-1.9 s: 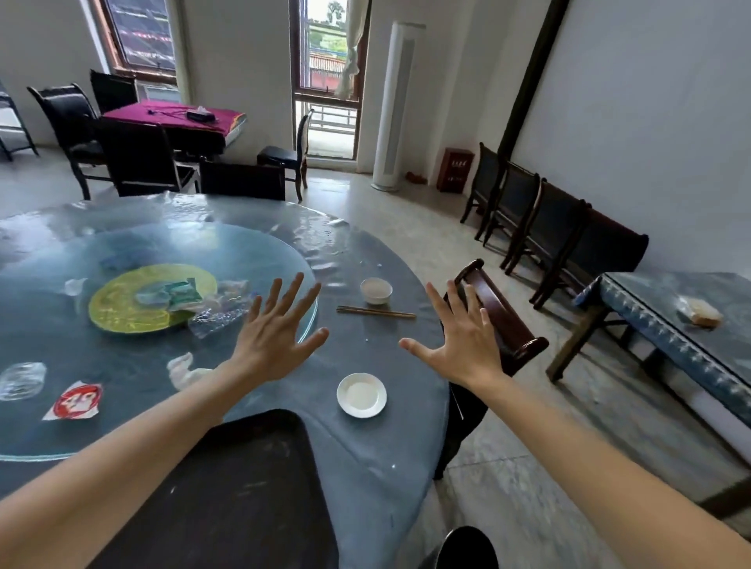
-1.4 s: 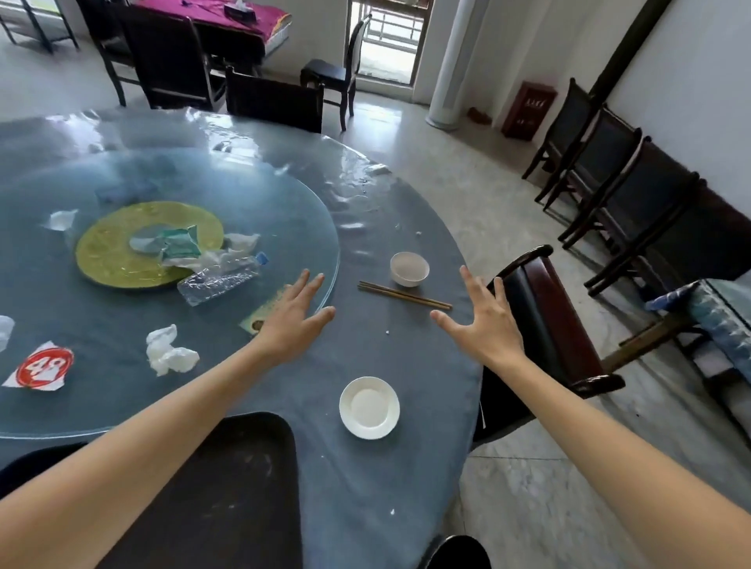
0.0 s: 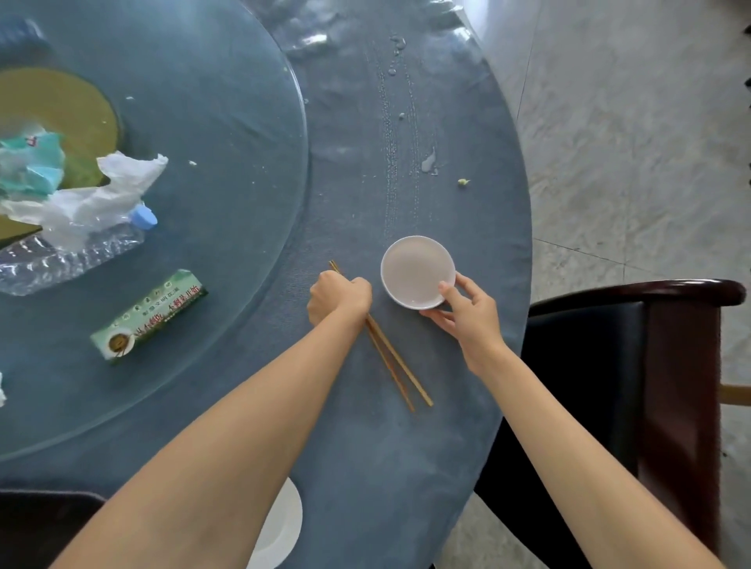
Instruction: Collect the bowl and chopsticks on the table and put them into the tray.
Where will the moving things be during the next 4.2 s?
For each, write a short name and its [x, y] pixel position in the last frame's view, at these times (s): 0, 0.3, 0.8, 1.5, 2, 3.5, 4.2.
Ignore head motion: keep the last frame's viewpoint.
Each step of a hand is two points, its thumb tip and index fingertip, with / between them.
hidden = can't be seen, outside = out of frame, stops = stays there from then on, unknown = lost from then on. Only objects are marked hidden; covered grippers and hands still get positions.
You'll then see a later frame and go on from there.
white bowl: [418, 272] [415, 278] [239, 425] outside outside outside outside
wooden chopsticks: [378, 336] [367, 335] outside outside hidden hidden outside
left hand: [352, 284]/[343, 289] [325, 279]/[340, 291] [76, 472]/[114, 469] outside unknown
right hand: [442, 285]/[444, 274] [441, 291]/[442, 277] [286, 441]/[294, 398] outside outside unknown

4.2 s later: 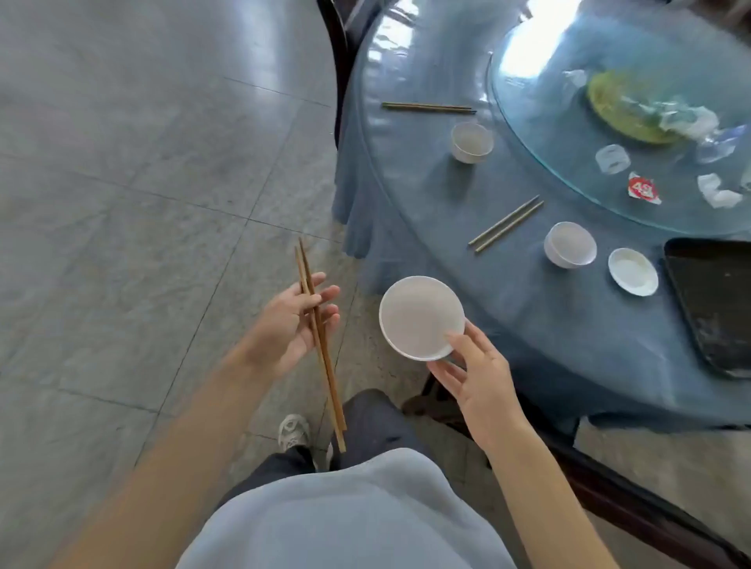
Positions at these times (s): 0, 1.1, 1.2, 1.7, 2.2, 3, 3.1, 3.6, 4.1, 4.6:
white bowl: [421, 318] [591, 239] [587, 242] [576, 250] [575, 249] [549, 192] [538, 170] [490, 125] [482, 136] [481, 138]
wooden chopsticks: [322, 344] [506, 209] [509, 211] [514, 216] [525, 218] [485, 144] [469, 122] [429, 96] [431, 106] [430, 106]
left hand: [319, 299]/[330, 280] [524, 202]/[527, 205] [522, 203]/[521, 210] [536, 212]/[520, 205] [520, 223]/[518, 214] [511, 129]/[509, 142] [495, 107]/[495, 120] [441, 96]/[439, 92] [443, 112]/[445, 110] [440, 114]/[443, 107]
right hand: [449, 331]/[449, 313] [597, 259]/[602, 244] [594, 260]/[597, 248] [589, 263]/[596, 259] [583, 259]/[586, 256] [554, 205]/[559, 196] [543, 184]/[548, 174] [494, 135]/[499, 127] [483, 142]/[496, 143] [478, 141]/[489, 145]

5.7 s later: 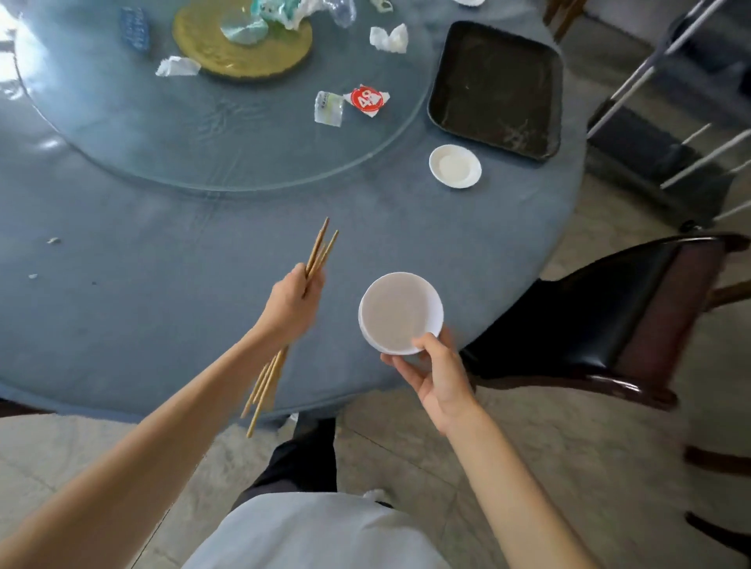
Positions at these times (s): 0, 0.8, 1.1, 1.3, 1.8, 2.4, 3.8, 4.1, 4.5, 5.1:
white bowl: [400, 311] outside outside outside outside [708, 98] [474, 90] stops
wooden chopsticks: [289, 328] outside outside outside outside [680, 153] [527, 93] [544, 51] [548, 51] [516, 68]
left hand: [319, 273]/[311, 290] outside outside outside outside [648, 121]/[663, 128] [507, 83]/[511, 89] [547, 37]/[535, 47] [550, 45]/[538, 48] [528, 78]/[532, 87]
right hand: [411, 342]/[413, 319] outside outside outside outside [712, 116]/[691, 103] [487, 92]/[464, 91] [535, 13]/[520, 24] [556, 67]/[546, 53] [503, 59]/[504, 64]

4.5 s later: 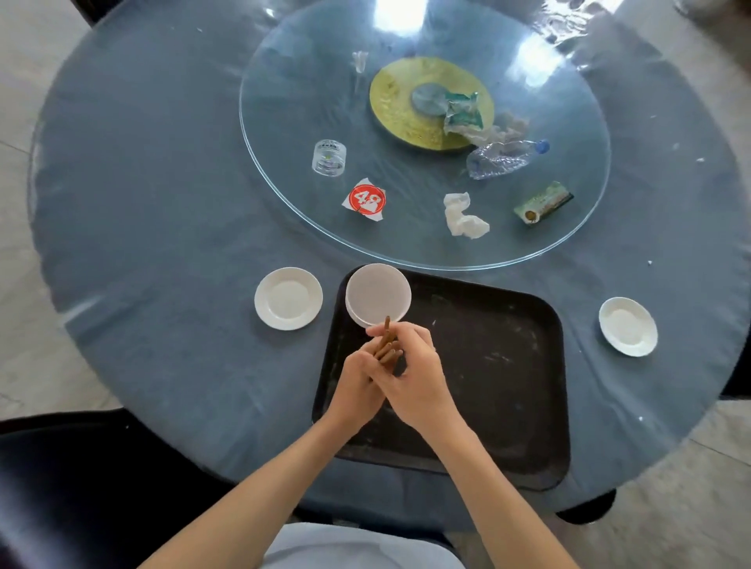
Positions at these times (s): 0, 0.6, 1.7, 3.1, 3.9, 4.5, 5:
wooden chopsticks: [387, 346] [420, 346] [409, 368] stops
small white saucer: [289, 298] [289, 298] [289, 298] [288, 298] [387, 258] [619, 319] [637, 328]
left hand: [404, 352]/[410, 343] [418, 373]/[412, 384] [410, 379]/[397, 347] [256, 302]/[253, 287] [355, 267]/[356, 242] [594, 326]/[594, 306] [616, 329]/[609, 311]
right hand: [357, 358]/[366, 332] [416, 316]/[418, 325] [417, 375]/[418, 368] [304, 320]/[318, 315] [407, 289]/[427, 268] [643, 352]/[647, 337] [663, 357]/[665, 342]

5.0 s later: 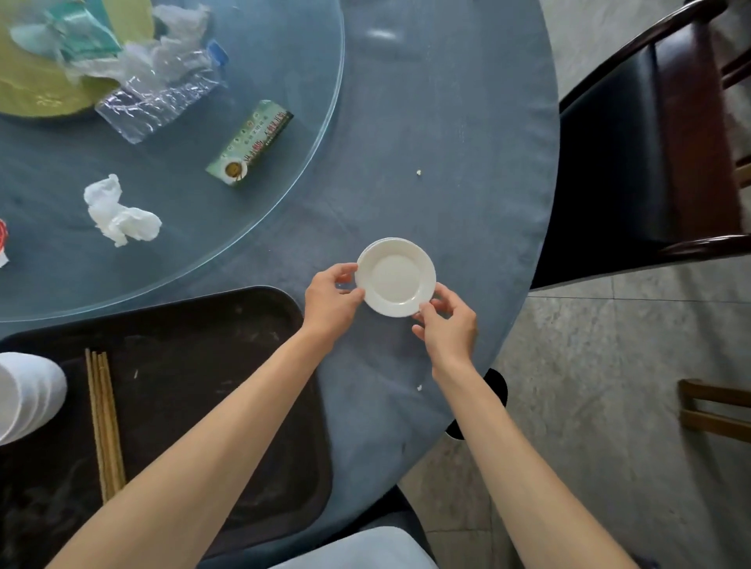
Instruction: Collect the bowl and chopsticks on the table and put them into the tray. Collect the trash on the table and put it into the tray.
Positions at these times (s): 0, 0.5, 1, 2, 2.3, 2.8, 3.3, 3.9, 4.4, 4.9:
small white saucer: [395, 277] [394, 273] [352, 272] [48, 508] stops
clear plastic label: outside outside outside outside outside outside outside outside [29, 262] [177, 338]
crumpled white tissue: [119, 214] [119, 214] [119, 214] [119, 214] [119, 214] [119, 214] [119, 214] [123, 211] [162, 266] [251, 320]
left hand: [363, 292]/[359, 267] [362, 280]/[360, 262] [307, 282]/[312, 268] outside outside outside outside outside outside [140, 350]/[149, 320]
right hand: [427, 306]/[429, 284] [428, 293]/[432, 280] [396, 281]/[394, 266] [87, 487]/[85, 465] [94, 484]/[96, 465] [58, 477]/[74, 463] [57, 256]/[71, 213] [132, 242]/[113, 229] [153, 304]/[137, 288] [231, 361]/[221, 339]

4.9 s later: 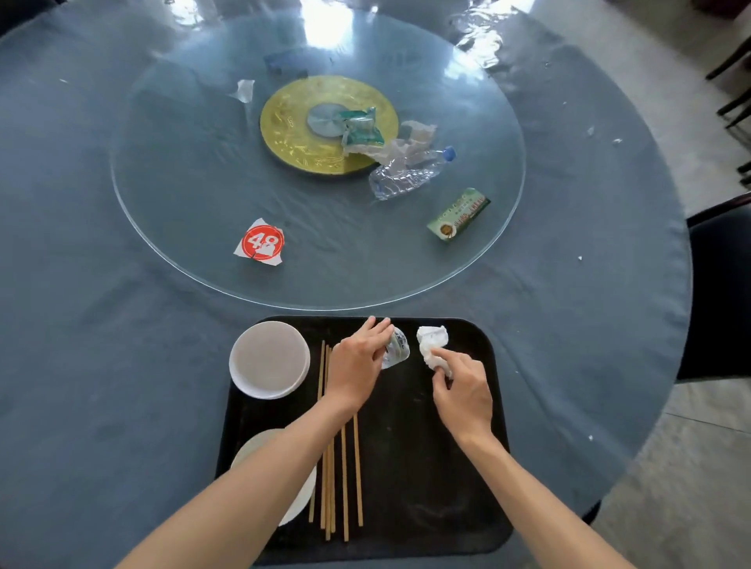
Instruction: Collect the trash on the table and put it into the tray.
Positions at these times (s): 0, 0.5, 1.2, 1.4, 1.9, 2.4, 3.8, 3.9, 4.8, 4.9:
clear plastic label: [394, 347] [414, 381] stops
crumpled white tissue: [434, 348] [445, 374] [445, 374] [445, 374] [445, 374] [445, 374] hidden hidden hidden hidden
teal wrapper with white tissue: [361, 130] [361, 130] [361, 130] [365, 134] [340, 91] [380, 300] hidden hidden [371, 349] [371, 349]
large white tissue: [415, 136] [415, 136] [415, 136] [407, 143] [421, 111] [442, 305] hidden hidden [443, 357] [443, 357]
clear plastic bottle with blue cap: [408, 174] [408, 174] [408, 174] [408, 174] [408, 174] [408, 174] [383, 135] [381, 133] [435, 197] [452, 215]
small white paper scrap: [243, 90] [243, 90] [243, 90] [243, 90] [243, 90] [243, 90] [243, 90] [247, 85] [317, 168] [337, 188]
left hand: [378, 349]/[391, 326] [361, 268]/[384, 230] [360, 151]/[374, 113] [359, 144]/[373, 136] [337, 107]/[348, 92] [374, 324]/[394, 294] [258, 106]/[253, 77] [251, 102]/[249, 90] [312, 203]/[315, 177] [333, 230]/[333, 199]
right hand: [440, 375]/[435, 354] [449, 276]/[448, 257] [410, 137]/[409, 123] [413, 135]/[408, 128] [427, 104]/[425, 94] [445, 301]/[451, 267] [336, 153]/[340, 119] [333, 150]/[339, 116] [375, 218]/[385, 184] [388, 241]/[399, 204]

